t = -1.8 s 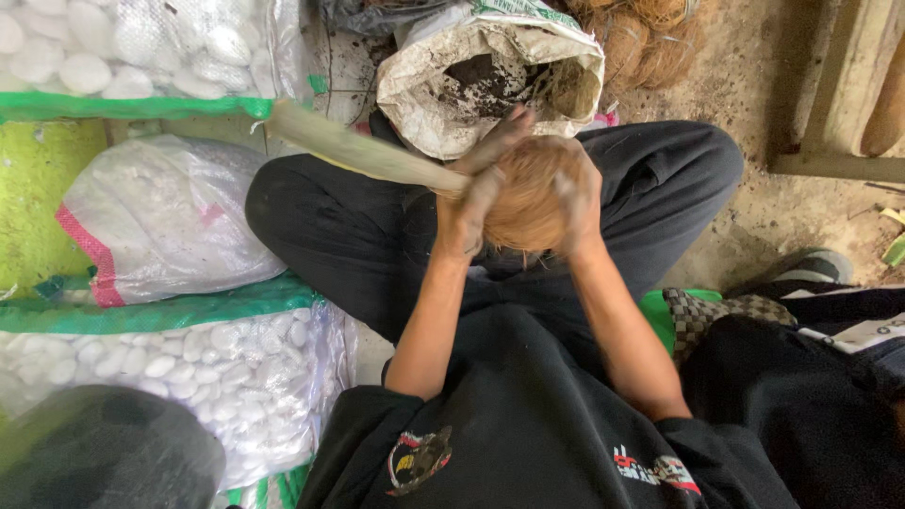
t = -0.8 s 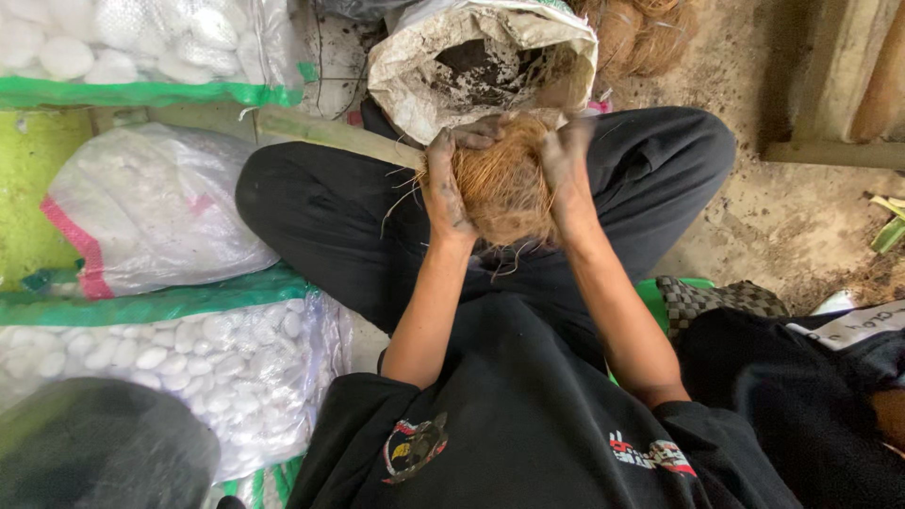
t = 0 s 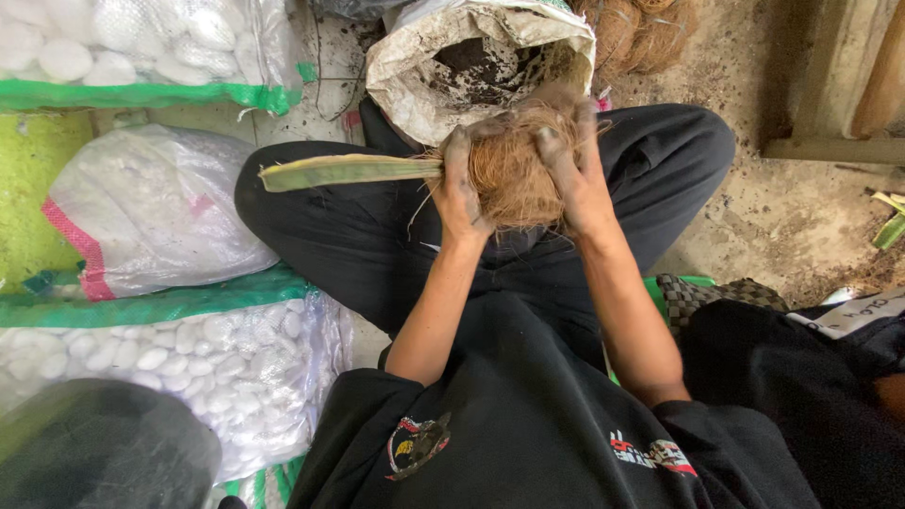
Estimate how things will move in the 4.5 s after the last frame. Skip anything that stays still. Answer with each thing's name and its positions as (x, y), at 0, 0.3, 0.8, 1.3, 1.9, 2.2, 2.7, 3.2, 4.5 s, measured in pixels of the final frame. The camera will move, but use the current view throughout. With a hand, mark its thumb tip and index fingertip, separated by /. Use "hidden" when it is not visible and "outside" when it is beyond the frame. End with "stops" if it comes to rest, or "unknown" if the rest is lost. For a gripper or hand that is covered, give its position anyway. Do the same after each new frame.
coconut fiber ball with snake plant leaf: (513, 170) (503, 166) (516, 171) (523, 158) (498, 165) (524, 175) (510, 175) (495, 174) (511, 185)
left hand: (483, 184)/(485, 127) (439, 134)/(466, 123) (467, 125)/(486, 117) (469, 129)/(488, 93) (433, 122)/(468, 110) (468, 140)/(493, 114) (438, 153)/(488, 120) (430, 133)/(471, 121) (450, 141)/(477, 150)
right hand: (550, 136)/(569, 96) (488, 227)/(514, 147) (539, 140)/(553, 94) (521, 176)/(542, 125) (491, 247)/(518, 157) (540, 170)/(549, 124) (518, 188)/(528, 142) (520, 259)/(533, 126) (543, 144)/(574, 87)

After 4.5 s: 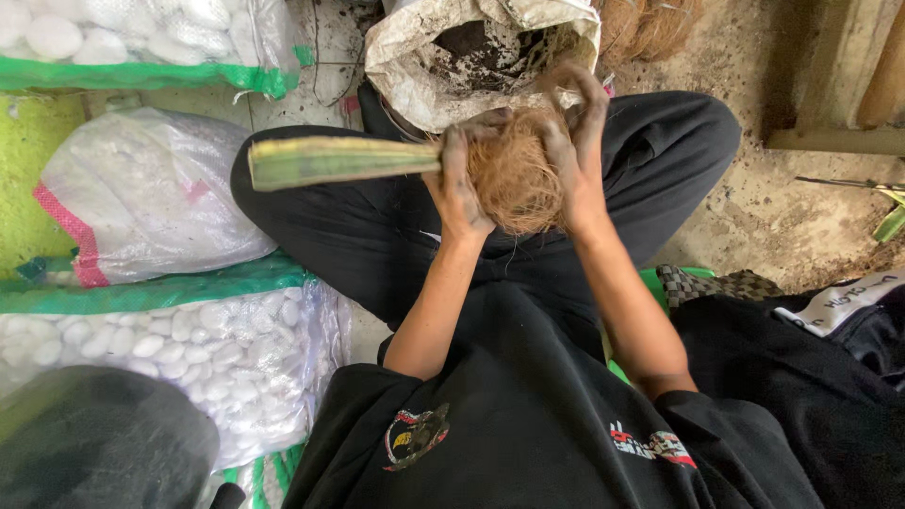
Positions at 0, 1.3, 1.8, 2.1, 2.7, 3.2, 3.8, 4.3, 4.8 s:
coconut fiber ball with snake plant leaf: (512, 174) (515, 174) (520, 157) (512, 173) (510, 184) (494, 164) (503, 159) (463, 154) (459, 136)
left hand: (451, 128)/(478, 138) (474, 143)/(495, 140) (465, 139)/(482, 103) (451, 141)/(485, 137) (459, 139)/(493, 137) (425, 136)/(467, 117) (444, 127)/(481, 88) (399, 114)/(431, 92) (418, 87)/(433, 53)
right hand: (545, 132)/(577, 74) (539, 157)/(543, 109) (545, 134)/(550, 109) (558, 150)/(562, 104) (531, 154)/(522, 121) (487, 210)/(509, 139) (500, 181)/(524, 142) (504, 241)/(498, 147) outside

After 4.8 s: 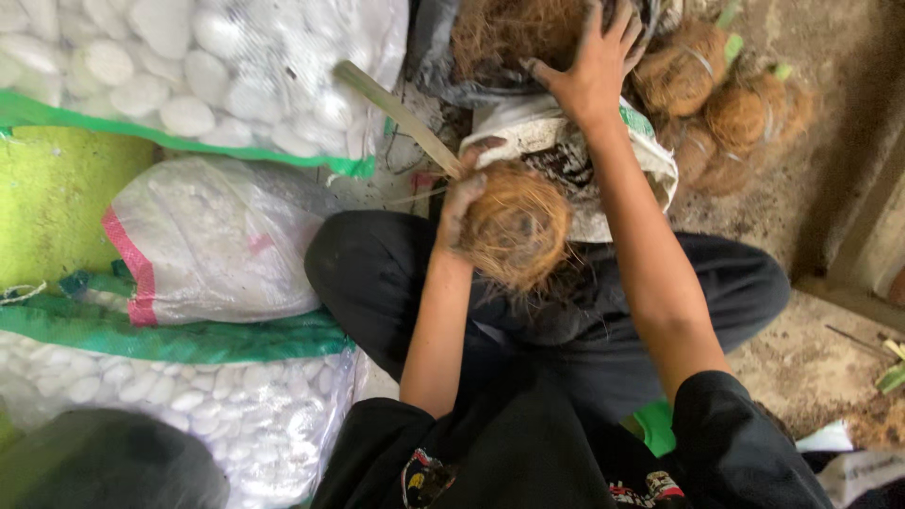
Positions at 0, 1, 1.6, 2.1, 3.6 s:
coconut fiber ball with snake plant leaf: (513, 223) (514, 233) (514, 230) (512, 238) (531, 204)
clump of loose coconut fiber: (516, 35) (516, 35) (543, 38) (522, 47) hidden
left hand: (488, 175)/(504, 141) (496, 191)/(511, 149) (492, 186)/(508, 141) (491, 194)/(506, 152) (494, 159)/(521, 149)
right hand: (539, 63)/outside (600, 55)/outside (637, 5)/outside (642, 38)/outside unknown

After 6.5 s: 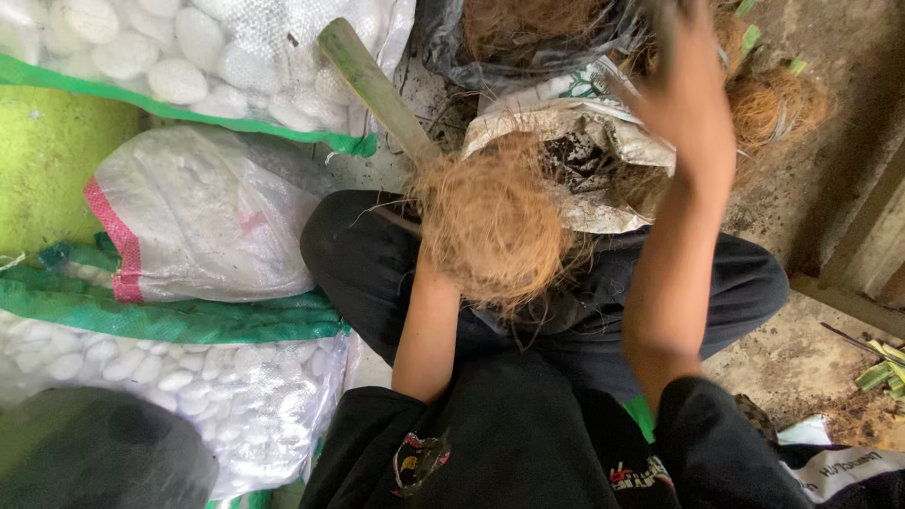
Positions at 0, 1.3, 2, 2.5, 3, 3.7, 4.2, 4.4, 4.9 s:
coconut fiber ball with snake plant leaf: (491, 226) (565, 220) (571, 236) (540, 214) (547, 227) (577, 225) (559, 225) (581, 243) (566, 244)
left hand: (456, 181)/(482, 155) (531, 209)/(534, 160) (556, 256)/(586, 158) (478, 163)/(512, 151) (490, 151)/(533, 143) (518, 186)/(531, 154) (494, 167)/(532, 155) (573, 256)/(567, 196) (527, 189)/(549, 180)
right hand: (615, 73)/outside (547, 253)/(608, 185) (609, 231)/(609, 152) (694, 179)/(661, 146) (541, 245)/(627, 213) (643, 233)/(627, 221) (574, 271)/(584, 210) (588, 230)/(596, 199) (618, 262)/(622, 206)

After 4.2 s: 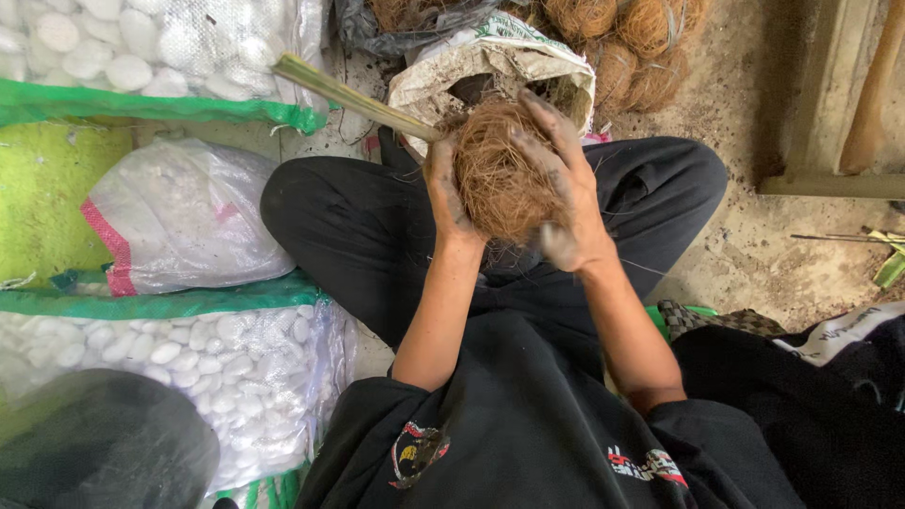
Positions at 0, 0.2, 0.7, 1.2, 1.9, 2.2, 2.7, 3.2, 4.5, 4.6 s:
coconut fiber ball with snake plant leaf: (506, 170) (522, 171) (516, 185) (523, 189) (524, 193) (510, 180) (523, 177) (535, 179) (529, 171) (530, 170)
left hand: (442, 140)/(475, 123) (515, 181)/(493, 127) (474, 148)/(494, 140) (481, 165)/(501, 149) (470, 144)/(509, 147) (446, 138)/(489, 121) (469, 140)/(479, 129) (496, 144)/(520, 140) (465, 144)/(487, 134) (465, 143)/(484, 136)
right hand: (520, 195)/(508, 131) (530, 162)/(523, 127) (555, 174)/(547, 126) (555, 156)/(544, 128) (560, 163)/(543, 130) (506, 222)/(541, 150) (566, 141)/(591, 89) (581, 143)/(569, 119) (605, 166)/(560, 130) (626, 156)/(582, 89)

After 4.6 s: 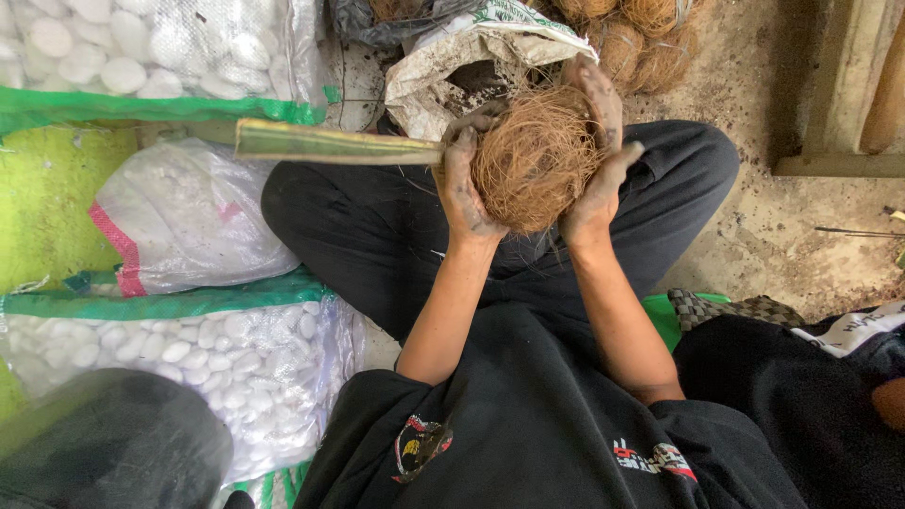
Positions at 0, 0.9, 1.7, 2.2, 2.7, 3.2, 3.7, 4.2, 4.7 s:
left hand: (465, 134)/(484, 126) (492, 136)/(511, 131) (497, 146)/(509, 139) (452, 136)/(474, 123) (470, 136)/(494, 116) (467, 138)/(491, 120) (470, 131)/(491, 124) (474, 125)/(500, 118) (503, 135)/(521, 122)
right hand: (630, 143)/(583, 74) (572, 139)/(563, 112) (567, 147)/(554, 112) (500, 203)/(533, 130) (544, 256)/(589, 143) (520, 202)/(531, 161) (571, 201)/(581, 130) (560, 140)/(567, 89) (576, 128)/(572, 110)

